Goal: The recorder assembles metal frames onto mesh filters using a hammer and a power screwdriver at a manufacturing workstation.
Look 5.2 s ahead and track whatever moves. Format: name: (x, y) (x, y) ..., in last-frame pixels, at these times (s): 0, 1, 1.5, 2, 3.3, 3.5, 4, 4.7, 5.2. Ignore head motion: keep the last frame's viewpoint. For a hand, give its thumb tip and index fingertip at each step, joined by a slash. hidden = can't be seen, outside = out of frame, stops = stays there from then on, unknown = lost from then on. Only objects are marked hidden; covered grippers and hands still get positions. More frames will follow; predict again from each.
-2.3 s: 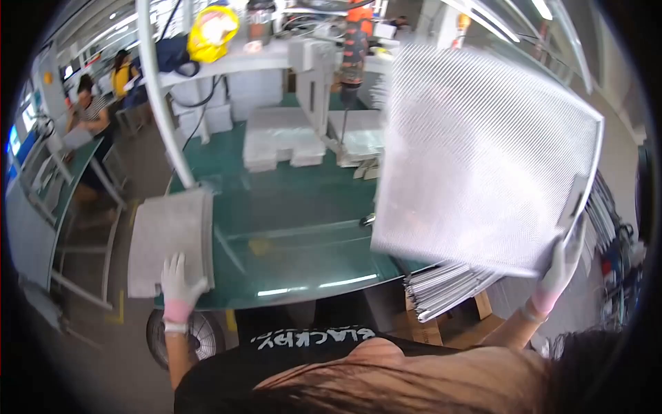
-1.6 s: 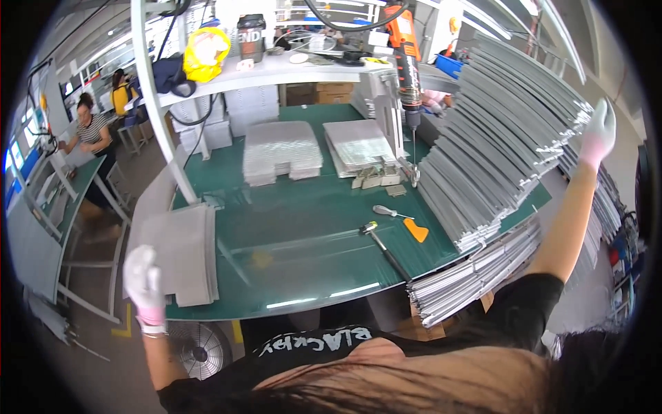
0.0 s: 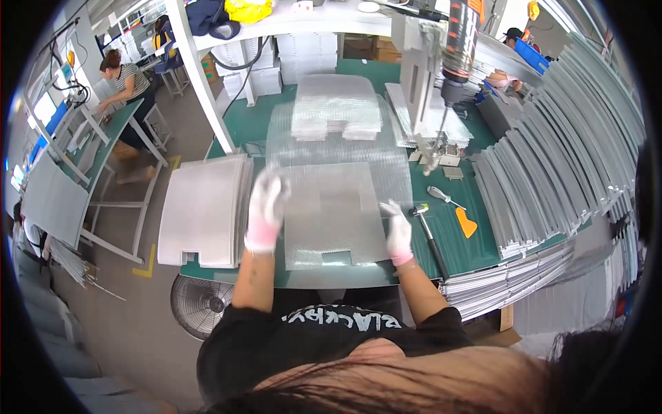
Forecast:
shiny notched mesh sheet: (336, 166) (331, 222) (332, 223) (340, 212) hidden hidden hidden hidden hidden
shiny notched mesh sheet: (429, 112) (429, 112) (429, 112) (424, 110) (335, 207) (333, 217) (335, 220) (336, 234) (335, 233)
left hand: (279, 181)/(276, 167) (302, 262)/(278, 237) (301, 260)/(277, 234) (307, 257)/(304, 234) (302, 244)/(288, 219) (309, 248)/(291, 219) (311, 249)/(296, 223) (309, 281)/(296, 255) (313, 285)/(324, 287)
right hand: (393, 214)/(383, 200) (375, 264)/(382, 241) (373, 264)/(380, 243) (415, 132)/(430, 124) (385, 247)/(410, 210) (375, 245)/(396, 212) (373, 247)/(386, 223) (426, 160)/(432, 147) (427, 170)/(431, 165)

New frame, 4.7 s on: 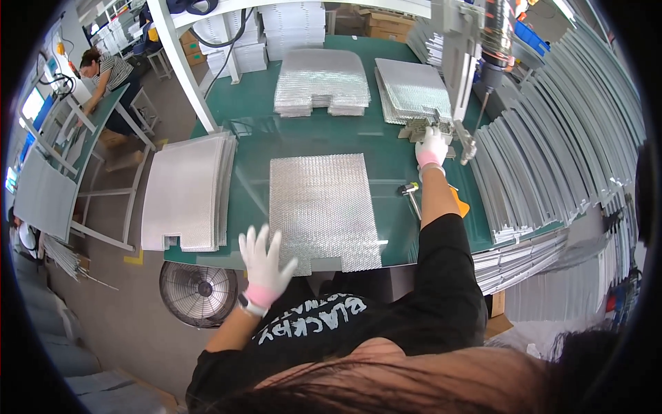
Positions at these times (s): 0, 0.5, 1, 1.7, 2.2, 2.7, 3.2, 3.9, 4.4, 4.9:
shiny notched mesh sheet: (323, 212) (322, 212) (321, 218) (321, 219) (322, 219) (322, 219) (325, 229) (332, 217) (325, 198) (325, 198)
olive grey latch plate: hidden (433, 146) (328, 287) (326, 284) (325, 285) (326, 276) (360, 284) (345, 267) (326, 242) (326, 242)
bendable aluminium frame strip: hidden hidden hidden hidden hidden hidden hidden hidden (434, 275) (333, 274)
left hand: (294, 262)/(280, 234) (299, 265)/(311, 268) (304, 274)/(314, 274) (315, 276)/(323, 279) (320, 279)/(327, 282) (325, 271)/(337, 260) (355, 276)/(364, 254) (339, 250)/(352, 238) (351, 308)/(358, 292) (199, 271)/(222, 277)
right hand: (419, 140)/(426, 127) (420, 150)/(424, 145) (334, 289)/(328, 283) (334, 281)/(330, 278) (349, 271)/(344, 277) (336, 277)/(324, 287) (371, 271)/(362, 273) (342, 281)/(339, 280) (396, 282)/(397, 282) (465, 272)/(447, 264)

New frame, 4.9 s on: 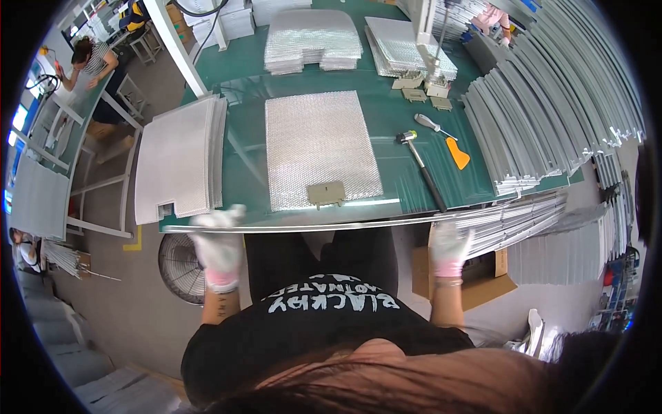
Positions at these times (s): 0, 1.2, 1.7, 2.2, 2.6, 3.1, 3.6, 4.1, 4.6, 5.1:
shiny notched mesh sheet: (321, 148) (321, 148) (315, 157) (311, 119) (297, 133) (293, 140) (318, 109) (294, 109) outside (296, 29)
olive grey latch plate: (326, 194) (326, 194) (292, 202) (304, 157) (305, 169) (307, 172) (335, 173) (314, 203) (302, 109) (300, 134)
bendable aluminium frame strip: (336, 225) (382, 240) (379, 227) (367, 203) (376, 211) (377, 208) (395, 225) (390, 232) (383, 174) (380, 166)
left hand: (195, 231)/(219, 235) (262, 204)/(259, 191) (335, 205)/(353, 201) (354, 152)/(364, 146) (353, 154)/(365, 150) (250, 178)/(245, 163) (272, 183)/(261, 159) (234, 225)/(210, 182) (219, 120)/(213, 103) (234, 149)/(231, 137)
right hand: (470, 224)/(451, 215) (421, 135)/(413, 142) (377, 213)/(382, 193) (369, 195)/(367, 175) (367, 165)/(360, 154) (356, 154)/(355, 159) (391, 168)/(387, 170) (389, 189)/(385, 184) (391, 99)/(397, 106) (374, 128)/(372, 118)

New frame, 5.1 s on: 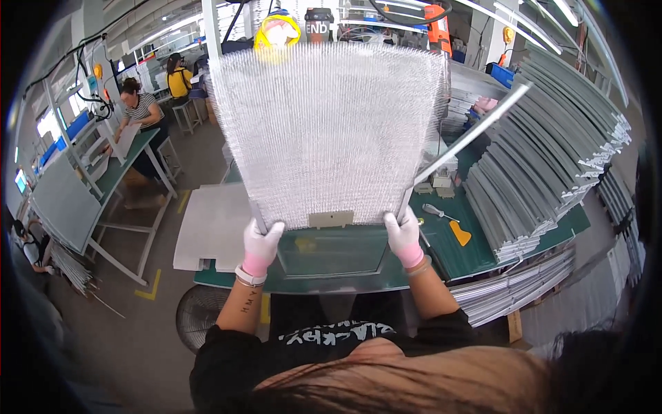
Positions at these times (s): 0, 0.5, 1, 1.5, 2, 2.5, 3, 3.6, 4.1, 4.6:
shiny notched mesh sheet: (331, 137) (331, 199) (329, 234) (329, 229) (328, 226) (330, 226) (333, 228) (335, 233) (332, 235) (330, 259)
olive grey latch plate: (331, 218) (329, 254) (330, 269) (330, 268) (332, 263) (334, 261) (335, 260) (332, 257) (327, 257) (323, 245)
bendable aluminium frame strip: (391, 243) (390, 242) (387, 251) (389, 245) (387, 244) (387, 245) (389, 246) (392, 239) (389, 243) (447, 239)
left hand: (278, 224)/(276, 214) (273, 217)/(270, 200) (278, 247)/(276, 234) (262, 212)/(262, 199) (259, 205)/(258, 196) (256, 208)/(254, 197) (255, 214)/(255, 204) (258, 232)/(258, 225) (261, 222)/(259, 215) (256, 292)/(271, 289)
right hand: (386, 214)/(385, 206) (398, 204)/(394, 194) (390, 229)/(386, 221) (396, 201)/(395, 196) (396, 191)/(400, 196) (399, 196)/(399, 195) (408, 202)/(410, 197) (413, 212)/(417, 216) (404, 209)/(402, 206) (413, 256)/(411, 254)

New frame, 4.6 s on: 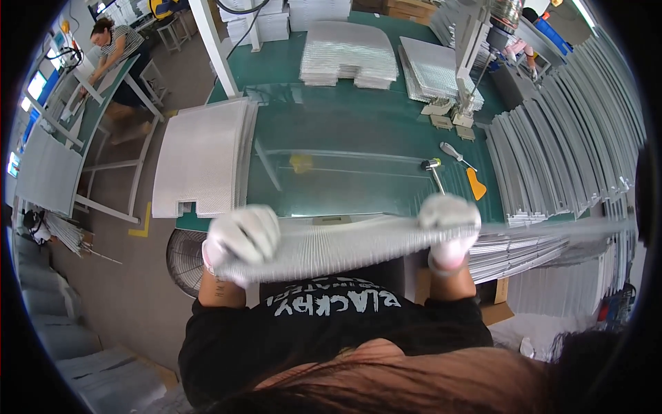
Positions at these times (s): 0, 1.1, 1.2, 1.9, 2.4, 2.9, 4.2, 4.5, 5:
shiny notched mesh sheet: (341, 244) (332, 193) (330, 191) (331, 197) (328, 128) (343, 164) (329, 148) (333, 136) (336, 134)
olive grey latch plate: (331, 220) hidden hidden hidden (328, 183) hidden (328, 193) stops
bendable aluminium frame strip: (491, 230) (479, 170) (474, 177) (465, 203) (420, 116) (475, 152) (403, 175) (424, 126) (417, 139)
left hand: (239, 271)/(259, 260) (241, 216)/(244, 202) (245, 198)/(242, 193) (269, 203)/(267, 192) (260, 94)/(257, 91) (259, 163)/(259, 154) (248, 133)/(243, 117) (283, 150)/(263, 135) (284, 200)/(265, 181)
right hand: (442, 231)/(438, 225) (427, 172)/(417, 171) (425, 163)/(417, 161) (379, 208)/(450, 174) (364, 150)/(414, 121) (431, 148)/(432, 147) (424, 126)/(428, 124) (393, 133)/(411, 122) (365, 196)/(393, 174)

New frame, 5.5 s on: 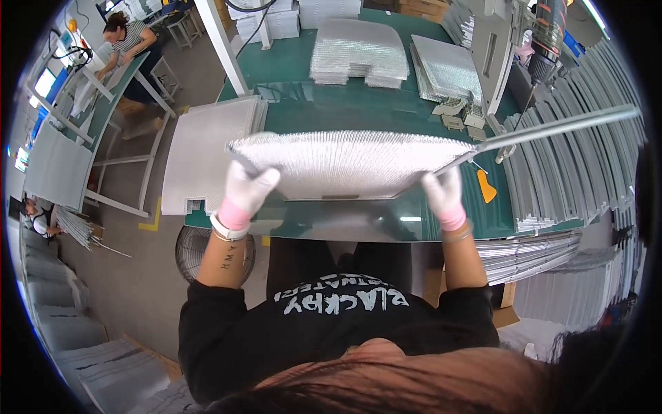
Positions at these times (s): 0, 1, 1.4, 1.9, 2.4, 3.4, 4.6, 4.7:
shiny notched mesh sheet: (350, 165) (345, 162) (336, 170) (318, 178) (321, 163) (322, 161) (315, 171) (325, 164)
olive grey latch plate: (340, 197) (343, 200) (335, 204) (321, 210) (315, 210) (323, 206) (319, 199) (328, 195)
bendable aluminium frame strip: (447, 168) (424, 184) (418, 183) (402, 194) (398, 192) (404, 186) (392, 189) (398, 184)
left hand: (280, 174)/(275, 143) (266, 140)/(261, 128) (271, 143)/(267, 135) (278, 149)/(247, 125) (275, 122)/(238, 106) (251, 126)/(239, 113) (271, 128)/(254, 112) (268, 122)/(252, 106)
right hand: (420, 175)/(432, 148) (439, 144)/(443, 115) (427, 144)/(405, 128) (369, 147)/(323, 136) (369, 132)/(317, 113) (363, 131)/(315, 118) (292, 144)/(296, 112) (300, 132)/(297, 98)

